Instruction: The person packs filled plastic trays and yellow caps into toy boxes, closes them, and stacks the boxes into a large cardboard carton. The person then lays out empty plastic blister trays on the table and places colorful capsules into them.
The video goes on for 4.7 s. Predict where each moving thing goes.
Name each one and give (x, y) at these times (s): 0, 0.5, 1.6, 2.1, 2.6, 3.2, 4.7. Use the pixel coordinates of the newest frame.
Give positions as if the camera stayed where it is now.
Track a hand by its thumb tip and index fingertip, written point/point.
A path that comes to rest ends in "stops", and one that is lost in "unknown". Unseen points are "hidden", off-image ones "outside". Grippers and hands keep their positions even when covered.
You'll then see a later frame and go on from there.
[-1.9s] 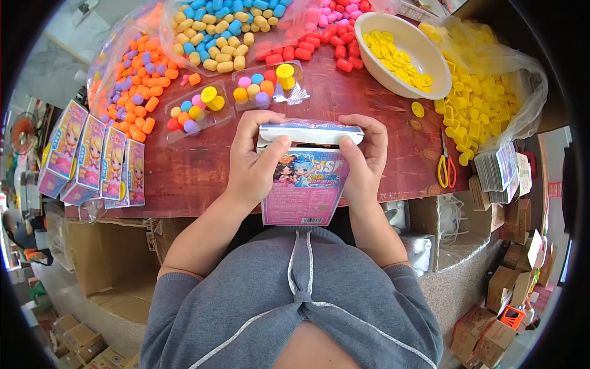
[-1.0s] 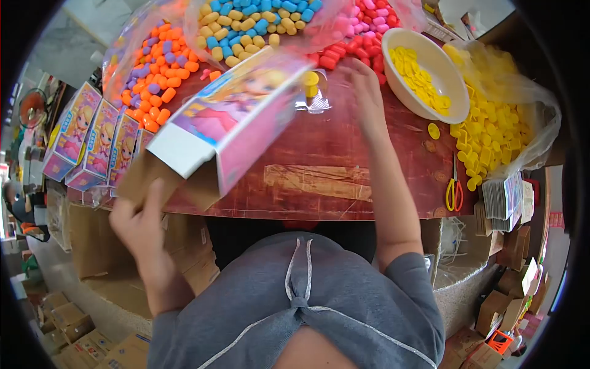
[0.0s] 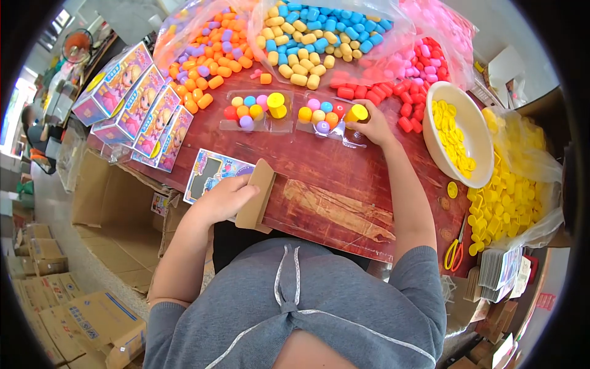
pink printed toy box: (226, 184) (238, 188) (314, 190) (324, 188) (317, 189) stops
clear tray filled with capsules: (330, 117) (345, 147) hidden hidden hidden hidden hidden
round yellow dial cap: (452, 189) (452, 189) (452, 189) (452, 189) (388, 182) (334, 182) (440, 218)
left hand: (250, 188)/(256, 187) (258, 173)/(268, 173) (294, 217)/(323, 179) (300, 219)/(322, 183) (317, 199)/(318, 181) (318, 192)/(318, 167) (323, 184)/(327, 163)
right hand: (350, 125)/(354, 105) (364, 161)/(372, 140) (366, 187)/(350, 179) (421, 184)/(423, 178) (391, 189)/(399, 179) (338, 187)/(339, 181) (361, 174)/(368, 158)

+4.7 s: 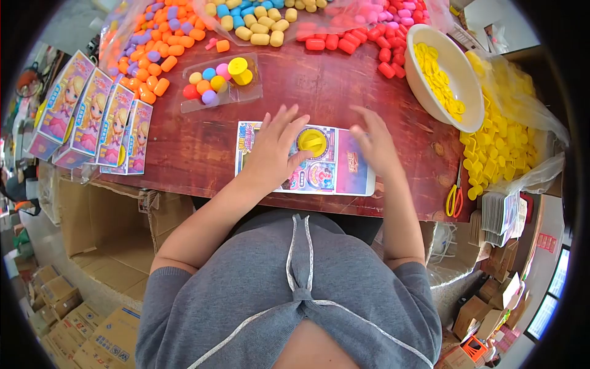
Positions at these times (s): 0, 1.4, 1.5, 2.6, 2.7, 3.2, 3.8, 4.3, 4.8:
pink printed toy box: (300, 159) (324, 130) (324, 131) (421, 149) stops
pink printed toy box: hidden hidden hidden hidden (514, 214) (520, 214) (361, 98) (288, 131) (331, 121)
left hand: (310, 149)/(309, 125) (303, 159)/(314, 146) (303, 161)/(315, 148) (298, 172)/(304, 156) (304, 175)/(312, 164) (288, 176)/(294, 166) (307, 140)/(301, 99) (266, 128)/(274, 101) (316, 148)/(325, 113)
right hand: (350, 130)/(355, 111) (335, 167)/(345, 146) (334, 166)/(341, 148) (473, 208)/(490, 195) (498, 206)/(512, 213) (519, 209)/(521, 225) (448, 232)/(426, 189) (315, 174)/(310, 148) (341, 109)/(335, 101)

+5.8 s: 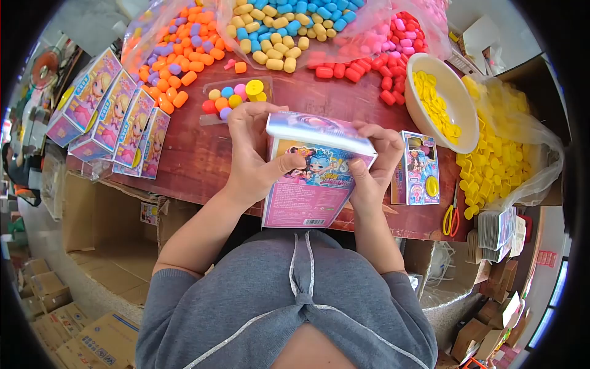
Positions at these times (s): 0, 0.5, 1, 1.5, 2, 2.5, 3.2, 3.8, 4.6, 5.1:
pink printed toy box: (313, 171) (306, 183) (309, 113) (137, 121) (179, 181) (194, 173) (293, 175) (301, 166) (310, 156) (315, 148)
clear tray filled with capsules: (232, 101) (232, 101) (232, 101) (235, 100) (239, 101) (297, 111) hidden hidden hidden hidden
handful of yellow dial caps: hidden hidden hidden hidden hidden hidden hidden hidden (449, 120) (435, 112)
left hand: (305, 161)/(287, 123) (298, 153)/(284, 132) (210, 141)/(203, 118) (119, 202)/(109, 186) (189, 239)/(194, 218) (222, 177)/(218, 182) (307, 224)/(329, 152) (292, 197)/(303, 160) unknown
right hand: (352, 158)/(360, 137) (339, 150)/(349, 142) (388, 103)/(392, 105) (256, 101)/(251, 78) (257, 104)/(261, 85) (319, 126)/(327, 103) (339, 173)/(340, 157) (348, 157)/(332, 150) (446, 121)/(452, 113) (429, 112)/(430, 104)

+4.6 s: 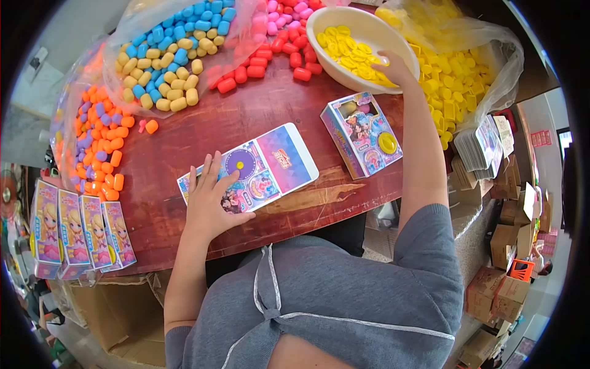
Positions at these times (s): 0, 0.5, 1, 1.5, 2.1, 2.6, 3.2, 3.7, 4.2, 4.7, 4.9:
round yellow dial cap: hidden hidden hidden (414, 109) (259, 171) (233, 169) stops
handful of yellow dial caps: (376, 65) (358, 63) (427, 109) (401, 131) stops
right hand: (374, 65)/(377, 54) (353, 65)/(351, 56) (432, 105)/(435, 98) (418, 105)/(412, 101) (269, 171)/(268, 157) (242, 163)/(240, 158) (251, 175)/(243, 163) (250, 174)/(245, 162) (250, 174)/(246, 162) (248, 172)/(240, 151) (262, 144)/(260, 123)

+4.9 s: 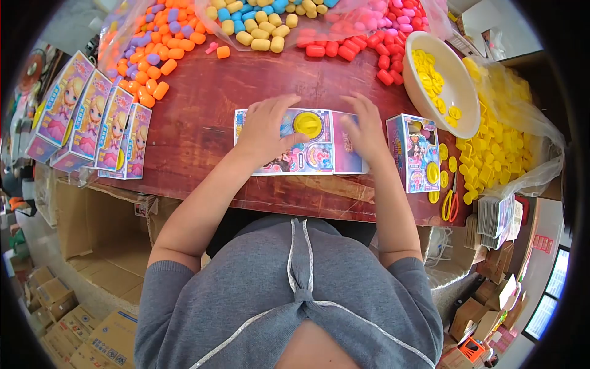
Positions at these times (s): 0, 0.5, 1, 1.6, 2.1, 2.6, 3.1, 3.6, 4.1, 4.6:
pink printed toy box: (416, 153) (416, 153) (416, 153) (416, 153) (416, 153) (416, 153) (416, 153) (377, 158) (285, 183) (266, 188)
pink printed toy box: (299, 142) (313, 130) (312, 121) (309, 120) (314, 126) (316, 125) (282, 170) (231, 168) (228, 167) (211, 160)
round yellow dial cap: (432, 173) (432, 173) (432, 173) (432, 173) (432, 173) (432, 173) (432, 173) (376, 186) (308, 200) (308, 194)
round yellow dial cap: (307, 125) (306, 102) hidden hidden hidden hidden (296, 169) (230, 196) (234, 194) (218, 197)
left hand: (303, 130)/(298, 106) (302, 167)/(295, 139) (281, 141)/(278, 110) (288, 142)/(290, 128) (288, 155)/(293, 143) (284, 156)/(283, 147) (247, 151)/(245, 131) (193, 183)/(165, 158) (236, 214)/(244, 209) (236, 226)/(229, 203)
right hand: (337, 118)/(345, 99) (392, 136)/(383, 126) (330, 147)/(351, 112) (319, 147)/(324, 128) (321, 162)/(327, 141) (311, 154)/(354, 96) (302, 204)/(298, 165) (388, 165)/(392, 142) (302, 192)/(306, 166) (301, 191)/(299, 164)

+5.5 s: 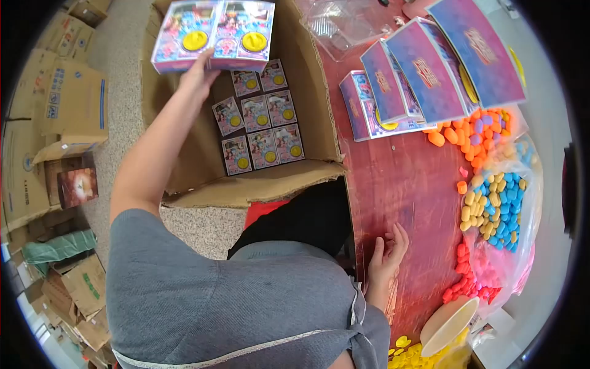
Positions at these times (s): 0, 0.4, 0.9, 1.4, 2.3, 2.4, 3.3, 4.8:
pink printed toy box: (242, 35) (249, 121) (266, 154) (261, 151) stops
pink printed toy box: (185, 37) (251, 90) (289, 146) stops
pink printed toy box: (479, 51) (479, 51) (479, 51) (479, 51) (478, 17) outside (216, 71) (228, 83)
round yellow dial cap: (254, 42) (248, 126) (249, 132) (250, 137) stops
round yellow dial cap: (195, 41) (252, 94) (280, 140) hidden hidden hidden (277, 131) (277, 131)
left hand: (212, 50)/(204, 55) (242, 107)/(230, 94) (266, 137)/(270, 128) (285, 108)/(277, 95) (464, 23)/outside outside (219, 74)/(202, 69) (226, 87)/(223, 75)
right hand: (380, 240)/(394, 226) (378, 228)/(385, 214) stops

